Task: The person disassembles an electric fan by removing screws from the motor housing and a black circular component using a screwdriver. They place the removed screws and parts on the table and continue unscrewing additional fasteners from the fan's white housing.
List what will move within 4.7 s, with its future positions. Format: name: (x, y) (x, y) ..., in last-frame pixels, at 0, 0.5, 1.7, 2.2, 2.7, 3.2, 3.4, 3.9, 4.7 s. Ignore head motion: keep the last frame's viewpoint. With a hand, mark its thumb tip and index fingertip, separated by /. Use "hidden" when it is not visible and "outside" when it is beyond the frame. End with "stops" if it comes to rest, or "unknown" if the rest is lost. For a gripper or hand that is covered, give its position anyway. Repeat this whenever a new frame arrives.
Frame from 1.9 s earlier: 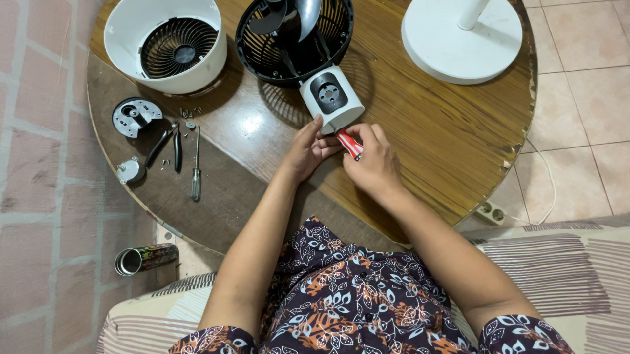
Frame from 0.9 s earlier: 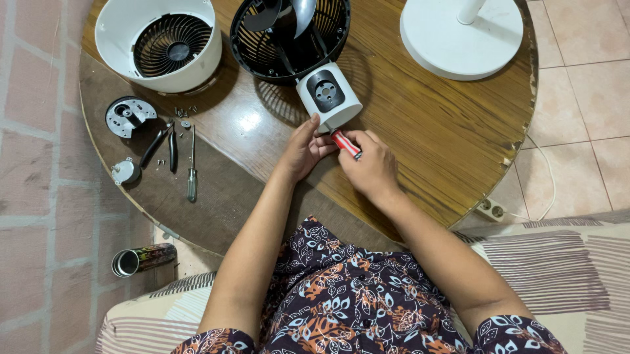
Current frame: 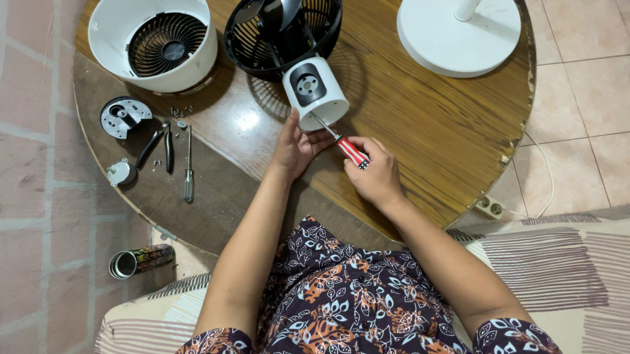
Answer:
fan head with black grille and white motor housing: (293, 51) (275, 50) (280, 52) (281, 52) (282, 52) (282, 53) (280, 53) (282, 54) (285, 64)
red and white striped screwdriver: (345, 146) (327, 137) (320, 135) (319, 135) (317, 134) (317, 135) (318, 136) (326, 141) (342, 158)
left hand: (290, 110)/(323, 114) (259, 98)/(306, 99) (266, 102)/(313, 106) (271, 104)/(313, 107) (271, 103)/(313, 106) (274, 104)/(314, 108) (273, 104)/(313, 106) (271, 106)/(310, 109) (294, 124)/(284, 117)
right hand: (347, 159)/(351, 139) (331, 154)/(330, 127) (325, 148)/(324, 125) (323, 148)/(323, 125) (326, 144)/(325, 128) (321, 148)/(325, 128) (323, 150)/(325, 131) (333, 155)/(331, 134) (354, 168)/(342, 150)

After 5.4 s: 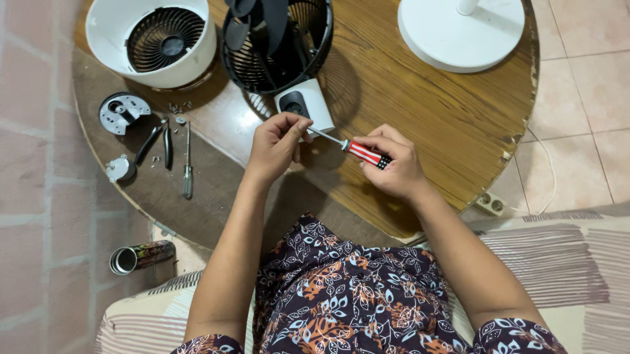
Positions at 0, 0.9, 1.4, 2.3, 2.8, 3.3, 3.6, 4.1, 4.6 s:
red and white striped screwdriver: (355, 148) (435, 116) (438, 118) (430, 116) (430, 116) (430, 116) (430, 116) (430, 116) (421, 116)
small metal screw: (308, 128) hidden hidden (203, 143) (175, 115) hidden hidden hidden hidden
left hand: (304, 121)/(309, 125) (416, 137)/(410, 140) (410, 135)/(419, 125) (201, 146)/(191, 130) (174, 122)/(173, 114) (180, 116)/(177, 107) (218, 126)/(219, 113) (308, 142)/(282, 109) (318, 130)/(301, 116)
right hand: (365, 162)/(357, 141) (439, 131)/(448, 114) (435, 134)/(451, 118) (230, 151)/(220, 136) (224, 138)/(218, 129) (219, 141)/(213, 133) (245, 159)/(247, 153) (366, 144)/(366, 140) (419, 130)/(429, 123)

